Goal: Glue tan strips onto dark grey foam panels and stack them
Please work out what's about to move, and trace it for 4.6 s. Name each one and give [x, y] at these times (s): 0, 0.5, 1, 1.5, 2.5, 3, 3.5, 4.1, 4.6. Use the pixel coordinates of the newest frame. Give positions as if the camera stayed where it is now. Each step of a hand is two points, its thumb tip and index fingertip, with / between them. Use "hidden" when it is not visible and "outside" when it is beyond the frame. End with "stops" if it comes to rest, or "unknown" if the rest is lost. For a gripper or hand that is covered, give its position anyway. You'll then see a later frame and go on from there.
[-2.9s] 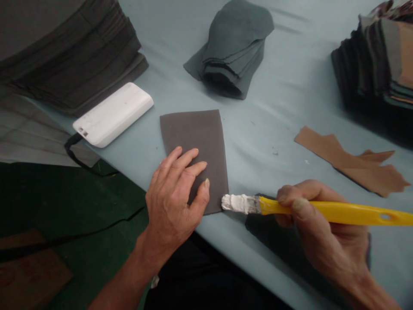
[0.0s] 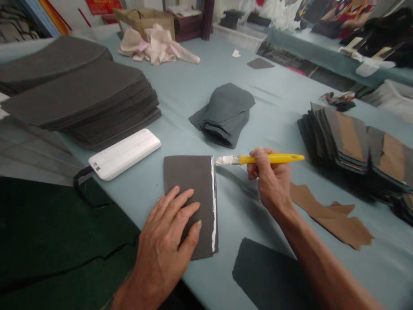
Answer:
yellow-handled glue brush: [259, 159] [258, 172] [296, 190] [263, 194] [278, 237] [305, 254] [269, 230] [228, 202] [224, 216]
left hand: [193, 219]/[199, 207] [194, 219]/[199, 207] [191, 218]/[198, 204] [192, 218]/[198, 206] [195, 219]/[199, 205] [193, 220]/[199, 207] [232, 250]/[216, 205] [246, 291]/[227, 237] [153, 210]/[172, 198]
right hand: [254, 146]/[252, 159] [250, 158]/[248, 175] [289, 171]/[276, 186] [255, 179]/[251, 196] [263, 219]/[259, 235] [297, 230]/[283, 245] unknown

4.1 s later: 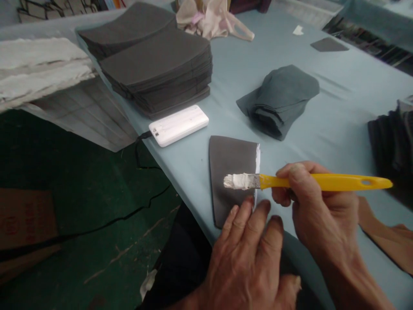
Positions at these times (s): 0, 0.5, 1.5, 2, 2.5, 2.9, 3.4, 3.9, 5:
yellow-handled glue brush: [303, 182] [294, 194] [277, 207] [354, 260] [366, 205] [275, 169] [257, 161] [254, 143] [252, 134]
left hand: [293, 268]/[276, 218] [205, 177]/[223, 170] [200, 177]/[219, 175] [209, 181]/[225, 174] [278, 247]/[256, 188] [271, 256]/[259, 193] [273, 256]/[255, 197] [282, 262]/[254, 200] [286, 246]/[264, 194]
right hand: [289, 164]/[278, 182] [275, 175]/[270, 195] [255, 190]/[254, 210] [357, 239]/[336, 251] [360, 185]/[332, 197] [255, 151]/[257, 179] [237, 150]/[242, 173] [234, 131]/[240, 155] [236, 119]/[240, 144]

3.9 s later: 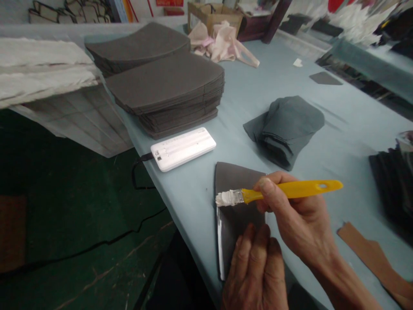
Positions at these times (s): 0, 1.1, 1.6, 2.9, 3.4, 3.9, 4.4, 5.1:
yellow-handled glue brush: [277, 191] [275, 178] [286, 220] hidden hidden hidden hidden hidden
dark grey foam panel: [240, 215] [240, 215] [240, 215] [240, 215] [244, 209] [246, 210] [248, 212] [251, 203]
left hand: outside/[265, 244] outside/[283, 246] [289, 307]/[279, 239] [346, 306]/[364, 298] [271, 281]/[279, 255] [277, 282]/[279, 260] [283, 291]/[276, 272] [265, 265]/[285, 271]
right hand: [256, 176]/[256, 197] [258, 161]/[255, 182] [264, 202]/[267, 226] unknown

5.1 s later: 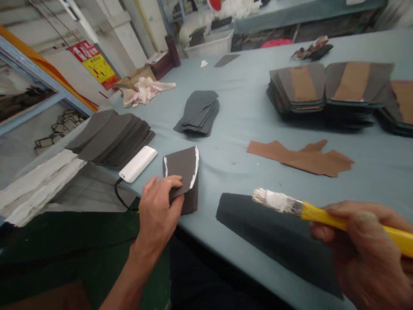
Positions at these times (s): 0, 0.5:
yellow-handled glue brush: [339, 222] outside
dark grey foam panel: [181, 171] [205, 166]
left hand: [177, 191]/[182, 187] [185, 174]/[179, 172]
right hand: [338, 204]/[326, 213] outside/[407, 219]

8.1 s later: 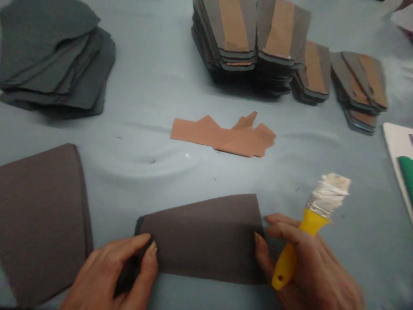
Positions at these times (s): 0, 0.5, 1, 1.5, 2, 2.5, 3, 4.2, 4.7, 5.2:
yellow-handled glue brush: [310, 228] [279, 239] [282, 247] [279, 249] [276, 250] [278, 252] [250, 248] [245, 231] [235, 222] [234, 223]
dark grey foam panel: [206, 239] [206, 256] [210, 254] [209, 259] [210, 253] [207, 252] [198, 250] [202, 250] [203, 245] [204, 246]
left hand: [146, 250]/[142, 239] [141, 253]/[145, 250] [141, 262]/[145, 249] [132, 278]/[142, 257] [211, 254]/[222, 238] [193, 261]/[205, 241] [192, 257]/[204, 239] [192, 270]/[194, 237] [213, 265]/[210, 217] [212, 268]/[214, 219]
right hand: [269, 238]/[268, 235] [257, 257]/[250, 244] [252, 261]/[255, 258] [252, 272]/[256, 261] [251, 268]/[254, 261] [251, 266]/[255, 263] [232, 263]/[229, 258] [220, 273]/[226, 252] [219, 279]/[216, 240] [219, 275]/[214, 242]

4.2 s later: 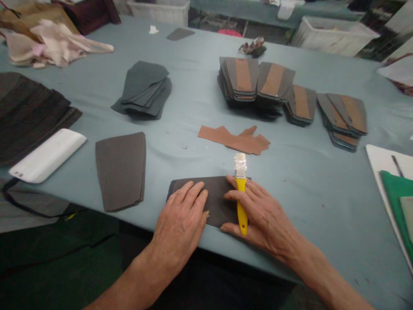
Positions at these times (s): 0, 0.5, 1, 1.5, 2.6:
yellow-handled glue brush: [241, 193] [235, 188] [234, 188] [246, 190] [274, 196]
left hand: [204, 209]/[207, 192] [217, 218]/[219, 186] [216, 221]/[221, 186] [202, 221]/[206, 190] [185, 215]/[180, 179]
right hand: [222, 223]/[227, 200] [220, 227]/[222, 195] [221, 224]/[220, 195] [231, 225]/[232, 195] [249, 222]/[256, 202]

